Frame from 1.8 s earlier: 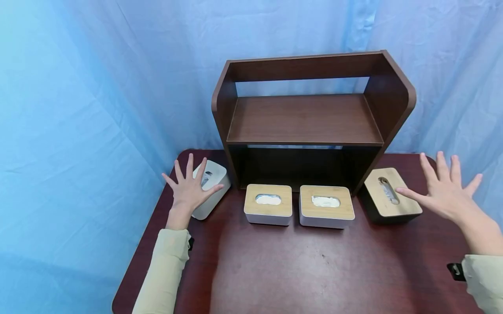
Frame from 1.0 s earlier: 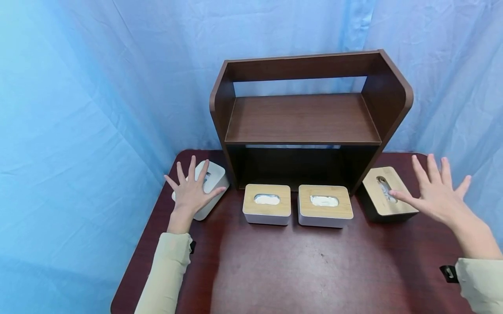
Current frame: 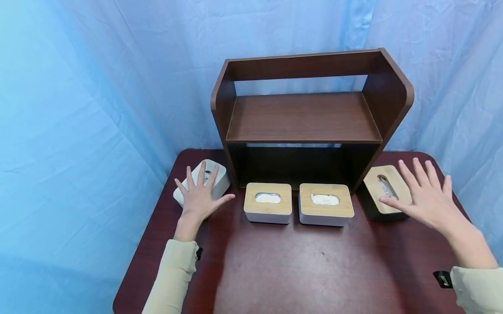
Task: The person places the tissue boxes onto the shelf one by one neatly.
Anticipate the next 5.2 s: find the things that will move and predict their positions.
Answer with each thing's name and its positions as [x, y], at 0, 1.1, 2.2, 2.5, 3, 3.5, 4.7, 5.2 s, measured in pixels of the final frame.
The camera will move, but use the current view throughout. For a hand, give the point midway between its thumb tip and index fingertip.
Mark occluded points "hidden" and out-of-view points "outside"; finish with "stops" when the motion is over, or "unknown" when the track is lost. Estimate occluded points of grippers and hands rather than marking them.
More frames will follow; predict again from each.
small white tissue box with wooden lid: [268, 202] [268, 202] [268, 202] [268, 202] [267, 202] [266, 199] [268, 181] [269, 170]
right hand: [393, 180] [341, 199] [293, 209] [290, 209] [289, 208] [293, 203] [294, 184] [296, 171]

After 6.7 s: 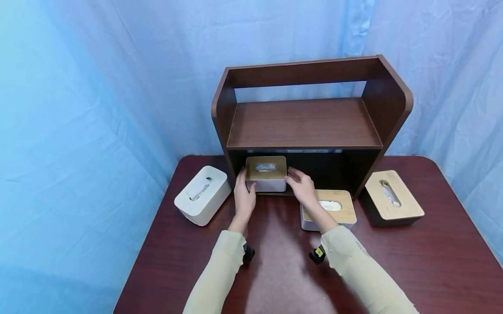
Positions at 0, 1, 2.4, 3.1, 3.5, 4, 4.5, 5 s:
wider white tissue box with wooden lid: [328, 209] [328, 209] [328, 209] [328, 205] [327, 195] [324, 180] [323, 174] [322, 175]
left hand: [255, 174] [284, 197] [307, 211] [307, 208] [306, 198] [303, 183] [303, 176] [304, 177]
right hand: [291, 172] [324, 181] [357, 212] [356, 211] [356, 201] [352, 186] [348, 177] [348, 179]

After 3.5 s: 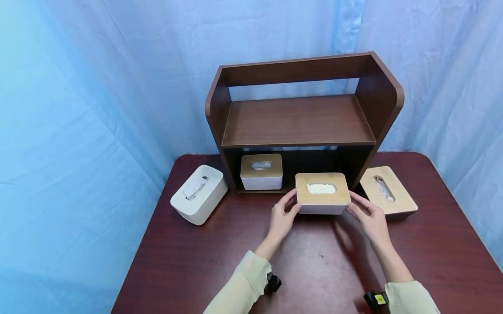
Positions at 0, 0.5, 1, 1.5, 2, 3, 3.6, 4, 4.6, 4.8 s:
wider white tissue box with wooden lid: [322, 192] [318, 177] [318, 171] stops
left hand: [302, 195] [299, 181] [298, 173] [299, 174] [300, 175] [299, 189] [303, 198] [306, 201] [310, 202] [314, 202]
right hand: [351, 197] [347, 182] [343, 174] [342, 176] [342, 176] [353, 192] [383, 202] [402, 206] [401, 208] [404, 211]

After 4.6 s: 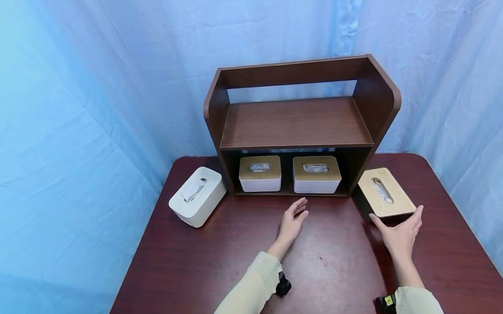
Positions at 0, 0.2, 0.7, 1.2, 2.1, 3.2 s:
dark tissue box with wooden lid: [384, 195] [385, 198] [389, 208] [392, 215] [392, 214] [375, 212]
left hand: [309, 204] [313, 204] [328, 201] [351, 199] [356, 207] [340, 207]
right hand: [399, 209] [402, 213] [415, 225] [421, 232] [420, 230] [410, 229]

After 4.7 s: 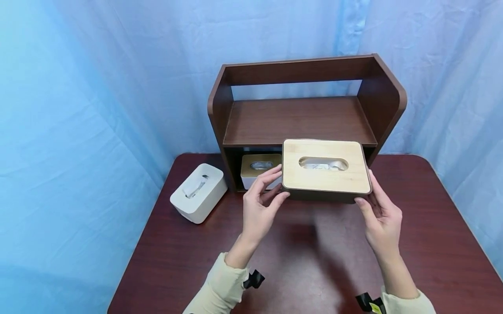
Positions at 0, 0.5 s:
dark tissue box with wooden lid: [325, 169] [310, 149]
left hand: [289, 182] [275, 165]
right hand: [364, 185] [352, 163]

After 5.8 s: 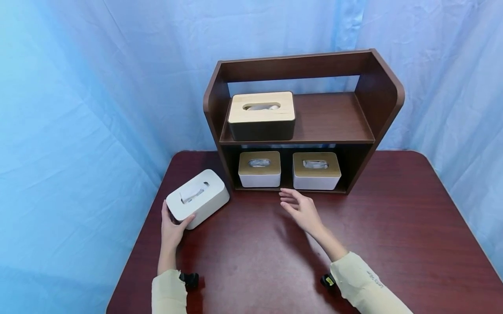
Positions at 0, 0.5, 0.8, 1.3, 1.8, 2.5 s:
all-white tissue box: [197, 198] [199, 201] [200, 202] [210, 204] [236, 200] [272, 191]
left hand: [184, 206] [184, 208] [184, 210] [194, 211] [215, 206] [246, 198]
right hand: [284, 195] [248, 198] [233, 197] [243, 199] [270, 201] [312, 200]

